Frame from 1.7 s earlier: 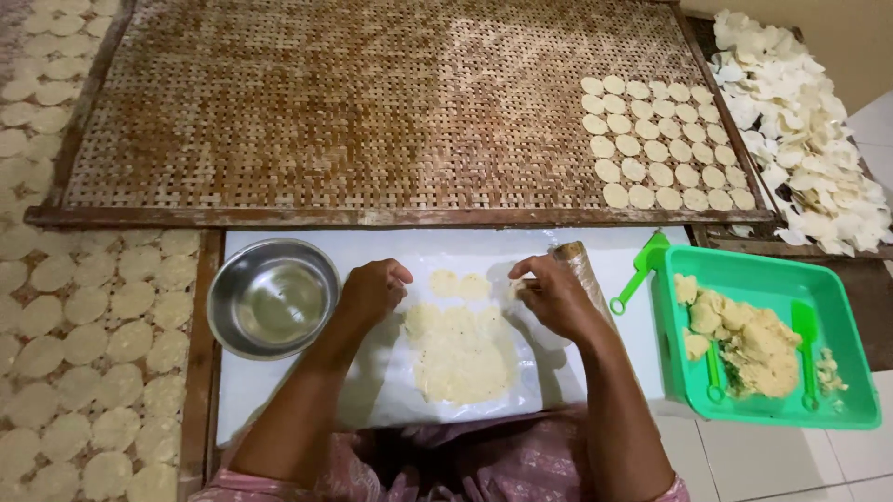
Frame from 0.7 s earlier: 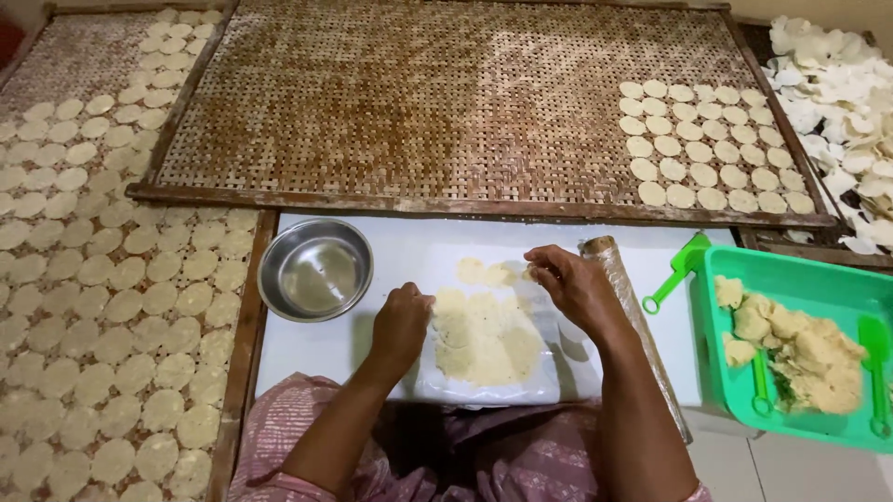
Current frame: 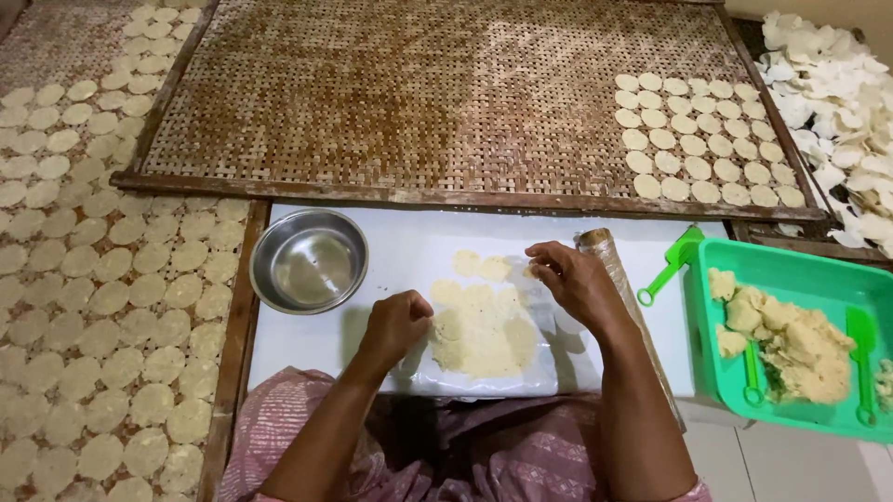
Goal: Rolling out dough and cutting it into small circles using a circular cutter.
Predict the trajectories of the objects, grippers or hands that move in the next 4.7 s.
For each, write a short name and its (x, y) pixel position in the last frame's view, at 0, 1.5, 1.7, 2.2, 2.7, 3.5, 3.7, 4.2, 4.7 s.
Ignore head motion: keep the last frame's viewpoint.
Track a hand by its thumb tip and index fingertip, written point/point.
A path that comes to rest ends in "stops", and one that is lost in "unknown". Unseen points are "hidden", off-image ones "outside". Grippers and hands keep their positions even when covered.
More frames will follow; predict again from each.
small lump of dough scraps: (530, 269) (521, 268) (528, 266) (544, 262) (544, 251) stops
left hand: (427, 325)/(428, 319) (439, 368)/(437, 340) (436, 351)/(431, 343) (443, 313)/(422, 290) (447, 275)/(433, 246) (421, 272)/(415, 244) stops
right hand: (538, 272)/(531, 255) (529, 271)/(523, 255) (509, 286)/(502, 276) (441, 334)/(432, 298) (564, 244)/(550, 230) (563, 251)/(550, 238) (559, 241)/(557, 244) (571, 240)/(559, 239) (565, 237)/(549, 218)

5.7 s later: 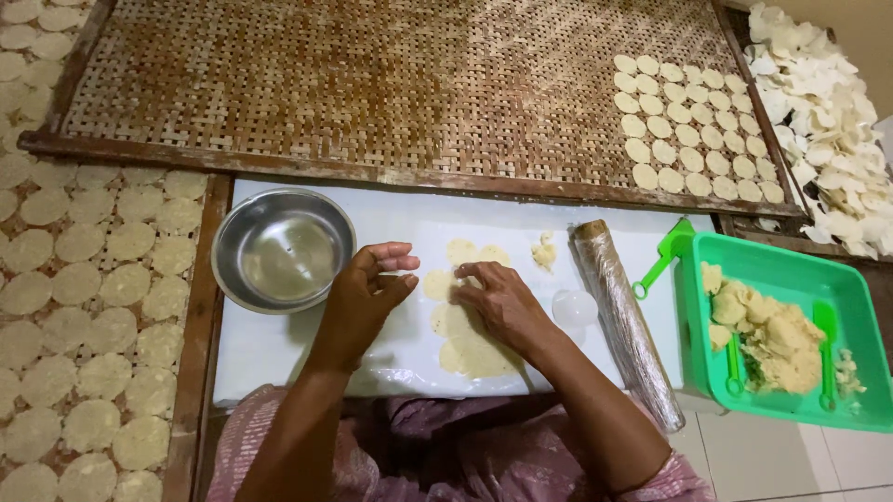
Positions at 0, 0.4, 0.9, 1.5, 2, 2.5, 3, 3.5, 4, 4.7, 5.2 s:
right hand: (466, 295)/(458, 303) (472, 297)/(457, 298) (473, 299)/(457, 292) (468, 304)/(464, 299) (479, 322)/(478, 316) (520, 288)/(503, 278) (475, 314)/(476, 313) (511, 309)/(510, 298) (520, 304)/(506, 297) (498, 316)/(495, 318) (495, 356)/(489, 360)

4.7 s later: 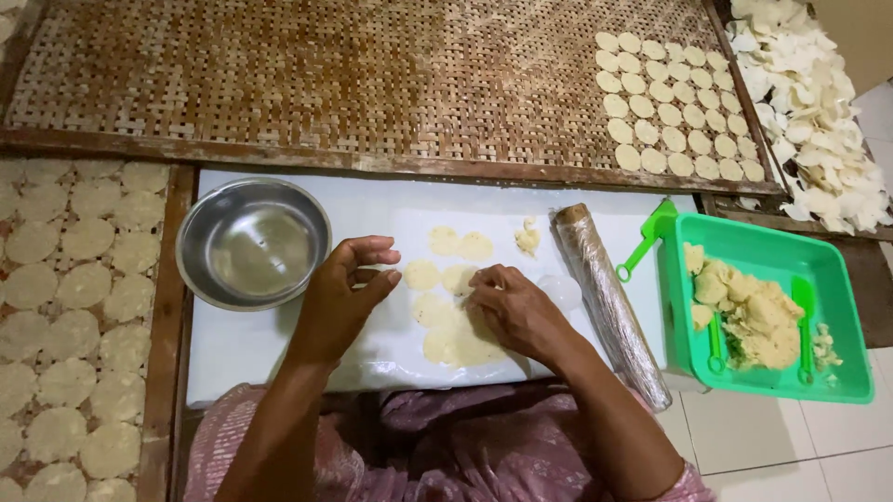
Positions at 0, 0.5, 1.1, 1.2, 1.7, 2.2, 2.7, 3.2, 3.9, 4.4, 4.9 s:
strip of excess dough: hidden hidden hidden hidden hidden hidden hidden hidden (507, 337) (512, 338) (563, 323)
right hand: (482, 307)/(479, 310) (479, 348)/(474, 353) (468, 373)/(479, 360) (461, 371)/(476, 358) (471, 351)/(477, 346) (468, 350)/(481, 345) (493, 339)/(482, 334) (471, 329)/(481, 330) (539, 343)/(530, 342) (527, 363)/(529, 343) (579, 332)/(561, 318)

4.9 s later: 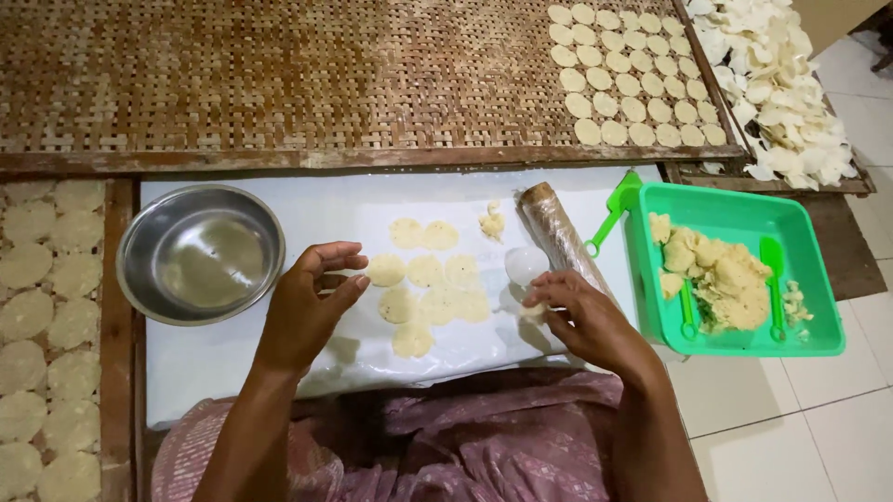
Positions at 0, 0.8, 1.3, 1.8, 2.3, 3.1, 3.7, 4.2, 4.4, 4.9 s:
strip of excess dough: (533, 310) (484, 281) (529, 246) (501, 218) hidden hidden hidden hidden hidden hidden
right hand: (549, 317)/(531, 304) (479, 278)/(480, 283) (543, 251)/(540, 239) (511, 219)/(508, 209) (502, 212)/(498, 195) (442, 255)/(427, 252) (471, 270)/(477, 267) (460, 292)/(437, 299) (464, 290)/(451, 294) (468, 292)/(442, 296)

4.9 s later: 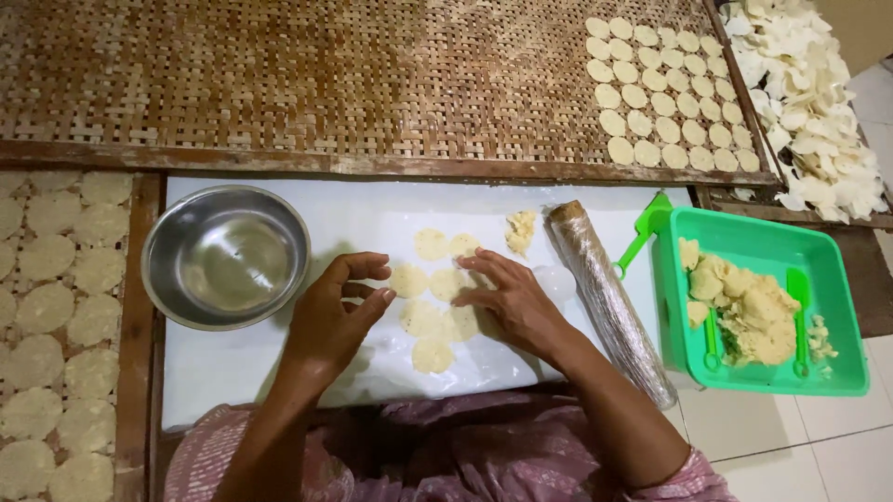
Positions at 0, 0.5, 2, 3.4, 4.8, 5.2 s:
right hand: (485, 304)/(458, 307) (498, 302)/(489, 307) (540, 225)/(534, 221) (463, 329)/(435, 326) stops

